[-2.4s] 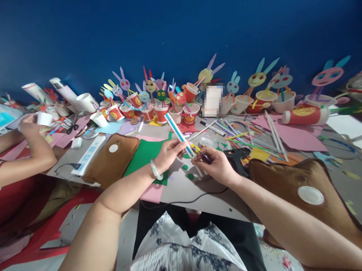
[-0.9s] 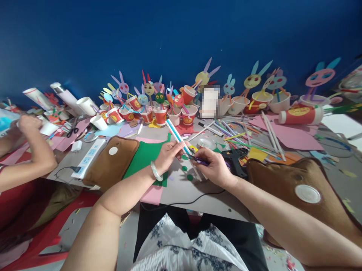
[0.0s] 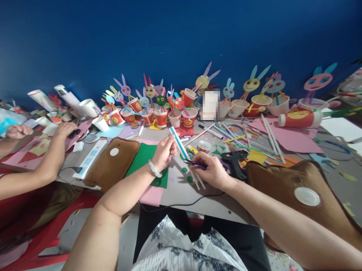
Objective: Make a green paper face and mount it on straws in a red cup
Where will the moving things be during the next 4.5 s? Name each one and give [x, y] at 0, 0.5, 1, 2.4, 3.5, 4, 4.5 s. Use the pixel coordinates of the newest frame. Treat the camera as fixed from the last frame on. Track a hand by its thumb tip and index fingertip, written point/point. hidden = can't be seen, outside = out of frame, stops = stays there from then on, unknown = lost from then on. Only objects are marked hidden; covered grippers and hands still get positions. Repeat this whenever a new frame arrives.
blue and white straws: [180, 145] [184, 153] [184, 156] [193, 151] stops
small purple and yellow scissors: [195, 165] [192, 167] [191, 169] [198, 157] [197, 159] [195, 160] [196, 162]
left hand: [176, 134]/[180, 137] [182, 138]/[185, 144] [180, 137]/[184, 145] [161, 132]/[167, 138] [107, 119]/[109, 117] [88, 108]/[88, 106] [91, 106]/[93, 109]
right hand: [191, 165]/[194, 165] [190, 168]/[192, 168] [189, 170]/[191, 170] [197, 159]/[198, 158] [197, 161]/[198, 159] stops

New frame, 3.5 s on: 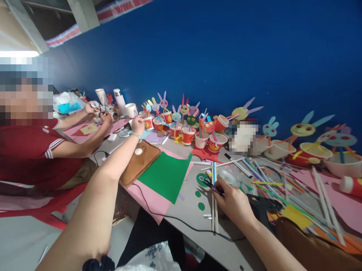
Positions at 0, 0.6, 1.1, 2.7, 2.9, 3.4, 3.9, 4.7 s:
small purple and yellow scissors: [214, 187] [212, 188] [212, 190] hidden [244, 177] [233, 180] [236, 180] [233, 180]
red paper cup with gold emblem: hidden hidden [134, 110] [228, 168] [223, 168] [219, 171] [218, 170] [213, 168]
left hand: [142, 122]/[143, 120] [130, 109]/[131, 108] [133, 108]/[133, 111] [214, 162]/[214, 160] [209, 162]/[210, 161] [207, 166]/[208, 163] [218, 170]/[217, 166] [221, 176]/[217, 163]

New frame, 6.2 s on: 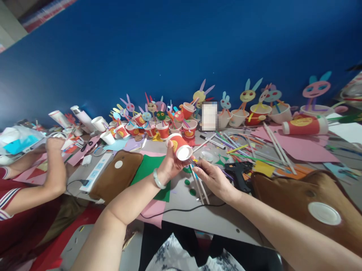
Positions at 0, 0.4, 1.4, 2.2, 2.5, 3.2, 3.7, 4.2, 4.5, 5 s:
left hand: [171, 139]/[188, 148] [173, 140]/[191, 149] [177, 142]/[188, 146] [181, 145]/[187, 148] [182, 145]/[187, 148] [184, 147]/[186, 151] [185, 148]/[187, 150] [185, 149]/[187, 147] [187, 150]/[186, 147] [176, 140]/[185, 145]
right hand: [192, 166]/[195, 172] [194, 166]/[198, 173] [194, 164]/[197, 171] [194, 163]/[201, 172] stops

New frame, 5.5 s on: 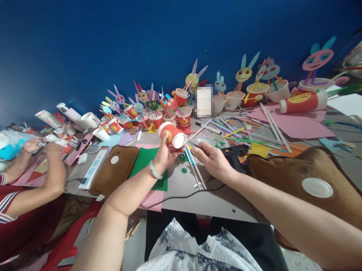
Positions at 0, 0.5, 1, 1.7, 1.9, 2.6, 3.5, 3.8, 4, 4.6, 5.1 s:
small purple and yellow scissors: [193, 148] [191, 150] [191, 149] [194, 150] [192, 150] [193, 150] [203, 147] [201, 147] [202, 147] [194, 152] [193, 148]
red paper cup with gold emblem: [173, 135] [174, 137] [177, 138] [179, 139] [179, 139] [179, 139] [185, 145] [186, 146] [185, 145] stops
left hand: [166, 128]/[180, 135] [168, 130]/[181, 136] [170, 133]/[183, 136] [178, 137]/[183, 141] [177, 137]/[183, 142] [177, 138]/[183, 141] [184, 141]/[189, 139] [186, 147]/[188, 139] [187, 146]/[187, 138] [185, 145]/[185, 138] [186, 147]/[184, 138]
right hand: [192, 148]/[201, 156] [189, 151]/[198, 160] [189, 153]/[198, 160] [192, 152]/[198, 156] [190, 148]/[194, 159] [189, 149]/[195, 160] [192, 150]/[198, 150] [192, 150]/[196, 150] [192, 149]/[197, 150] [194, 147]/[196, 153] [191, 149]/[198, 159]

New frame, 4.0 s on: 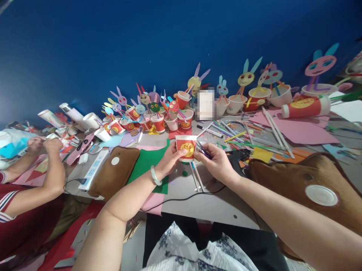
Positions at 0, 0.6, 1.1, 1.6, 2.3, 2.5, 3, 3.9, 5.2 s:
small purple and yellow scissors: [204, 151] [196, 155] [194, 151] stops
left hand: [188, 149]/[189, 141] [187, 148]/[186, 141] [187, 150]/[185, 141] [188, 152]/[186, 143] [189, 154]/[183, 144] [189, 153]/[183, 144] [186, 152]/[184, 142] [185, 152]/[182, 142] [189, 156]/[180, 136]
right hand: [193, 152]/[198, 154] [195, 150]/[197, 156] [192, 152]/[199, 162] [193, 151]/[198, 161] stops

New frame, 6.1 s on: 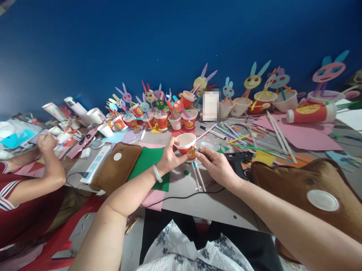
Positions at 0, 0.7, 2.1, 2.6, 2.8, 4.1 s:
small purple and yellow scissors: [197, 151] [196, 151] [196, 153] [196, 152] [197, 153] [205, 150]
left hand: [193, 155]/[178, 147] [189, 150]/[187, 149] [190, 152]/[188, 153] [190, 153]/[188, 153] [191, 153]/[189, 153] [183, 144]/[183, 137]
right hand: [195, 153]/[198, 161] [194, 154]/[201, 162] [193, 153]/[201, 163] [193, 153]/[201, 163] [194, 155]/[203, 162] [195, 152]/[206, 158]

